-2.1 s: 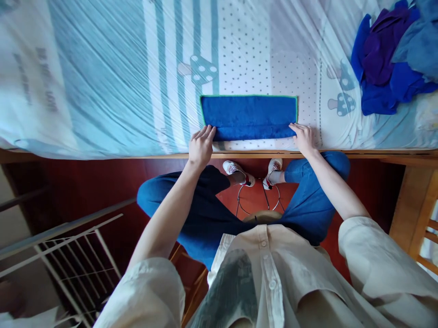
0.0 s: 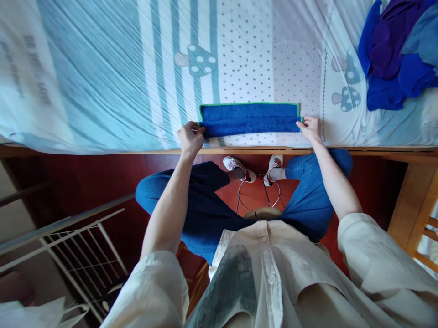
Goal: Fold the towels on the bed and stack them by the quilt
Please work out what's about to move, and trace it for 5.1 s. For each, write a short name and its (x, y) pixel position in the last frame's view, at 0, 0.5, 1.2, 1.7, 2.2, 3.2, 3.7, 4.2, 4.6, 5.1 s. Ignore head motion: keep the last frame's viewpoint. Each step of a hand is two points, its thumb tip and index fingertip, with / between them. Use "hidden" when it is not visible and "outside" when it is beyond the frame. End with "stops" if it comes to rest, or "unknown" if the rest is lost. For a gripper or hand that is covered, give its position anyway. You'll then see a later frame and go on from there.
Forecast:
blue towel with green trim: (250, 119) (250, 119) (249, 117) (249, 113) (248, 121) (242, 121) (247, 115) (196, 64) outside outside
left hand: (202, 129)/(201, 125) (226, 135)/(222, 115) (216, 131)/(224, 116) (206, 113)/(201, 108) (205, 116)/(202, 117) (207, 123)/(197, 119) (206, 106)/(201, 104) (139, 47)/(131, 17) (117, 3)/outside outside
right hand: (293, 120)/(296, 120) (284, 129)/(280, 115) (289, 126)/(279, 115) (291, 111)/(293, 106) (290, 113)/(292, 112) (273, 114)/(271, 100) (227, 123)/(212, 88) outside unknown

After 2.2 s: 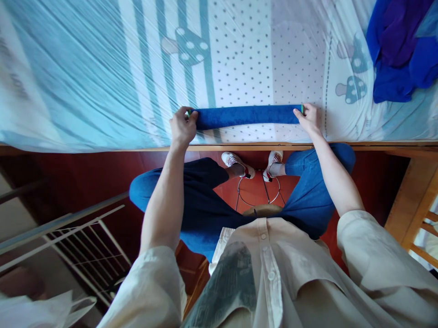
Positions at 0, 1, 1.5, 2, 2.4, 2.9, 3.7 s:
blue towel with green trim: (246, 115) (240, 115) (247, 110) (202, 61) outside outside outside
left hand: (199, 110)/(196, 111) (202, 117)/(191, 113) (198, 99)/(192, 97) (110, 28)/outside outside outside outside
right hand: (290, 106)/(292, 104) (273, 108)/(270, 91) (222, 118)/(204, 78) outside unknown

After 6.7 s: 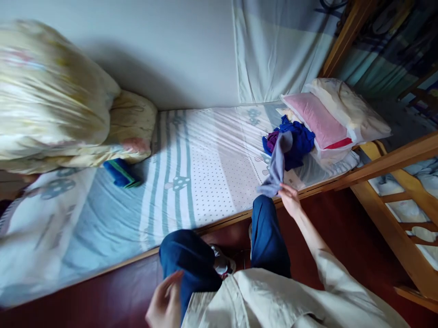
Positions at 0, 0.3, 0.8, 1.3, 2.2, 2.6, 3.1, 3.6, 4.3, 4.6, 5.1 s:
gray towel: (277, 164) (251, 233) (239, 321) outside (131, 294) (179, 318) (161, 268) (185, 270) (188, 183) (189, 163) (209, 186)
right hand: (277, 190)/(277, 184) (246, 252)/(239, 254) (264, 261)/(264, 271) (301, 239)/(294, 237) (314, 192)/(303, 188) (308, 220)/(314, 224) (303, 165)/(299, 164) (309, 215)/(307, 214) (283, 146)/(279, 146) (277, 160)/(273, 158) (270, 185)/(267, 187)

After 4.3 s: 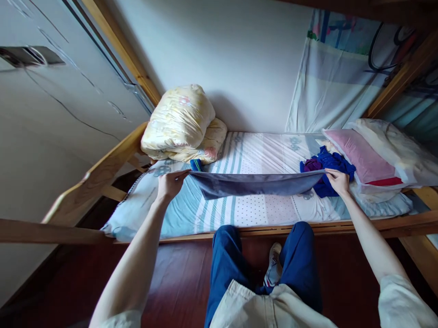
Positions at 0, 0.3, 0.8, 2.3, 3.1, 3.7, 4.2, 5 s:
gray towel: (255, 184) (254, 171) (254, 193) (252, 190) (252, 190) (252, 190) (252, 190) (257, 193)
left hand: (187, 172)/(189, 171) (196, 183)/(199, 182) (208, 216)/(213, 216) (245, 208)/(242, 199) (245, 207)/(242, 198) (244, 206)/(243, 198) (244, 206)/(243, 197) (217, 183)/(218, 182)
right hand: (327, 172)/(322, 171) (317, 183)/(313, 182) (303, 208)/(299, 208) (243, 199)/(240, 192) (285, 198)/(286, 191) (255, 200)/(257, 192) (253, 201)/(254, 193) (252, 202)/(254, 194)

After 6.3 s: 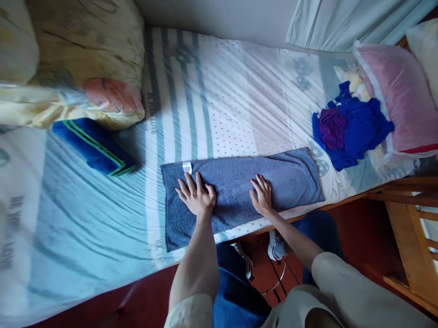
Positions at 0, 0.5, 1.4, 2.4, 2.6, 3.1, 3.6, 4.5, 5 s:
gray towel: (243, 192) (243, 192) (236, 190) (235, 190) (250, 184) stops
left hand: (207, 184)/(195, 170) (208, 184)/(195, 169) (207, 184)/(196, 170) (208, 184)/(196, 170) (208, 184)/(196, 170) (209, 184)/(196, 170) (210, 185)/(197, 171) (212, 179)/(206, 165) (207, 187)/(199, 172)
right hand: (252, 186)/(249, 177) (282, 155)/(282, 154) (281, 144)/(282, 146) (303, 143)/(302, 143) (304, 143)/(304, 138) (299, 149)/(302, 140) (299, 178)/(299, 165) (276, 161)/(277, 150) (277, 162)/(277, 150)

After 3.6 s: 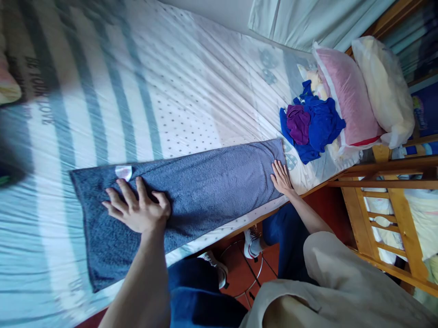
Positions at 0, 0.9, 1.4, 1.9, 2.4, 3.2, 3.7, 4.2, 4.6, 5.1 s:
gray towel: (192, 199) (192, 199) (192, 199) (192, 199) (192, 199) (226, 193) (218, 193) (219, 193) (232, 199) (307, 229)
left hand: (160, 192)/(138, 176) (164, 185)/(153, 167) (157, 195)/(142, 178) (156, 207)/(139, 192) (228, 226)/(229, 211) (218, 183)/(221, 174) (216, 152)/(220, 144) (215, 146)/(216, 143) (222, 139)/(221, 133) (256, 123)/(224, 98)
right hand: (271, 173)/(270, 161) (246, 158)/(246, 146) (247, 159)/(246, 146) (249, 172)/(248, 160) (235, 222)/(229, 208) (231, 220)/(231, 220) (231, 214)/(228, 214) (234, 214)/(232, 218) (245, 219)/(244, 219) (335, 217)/(318, 205)

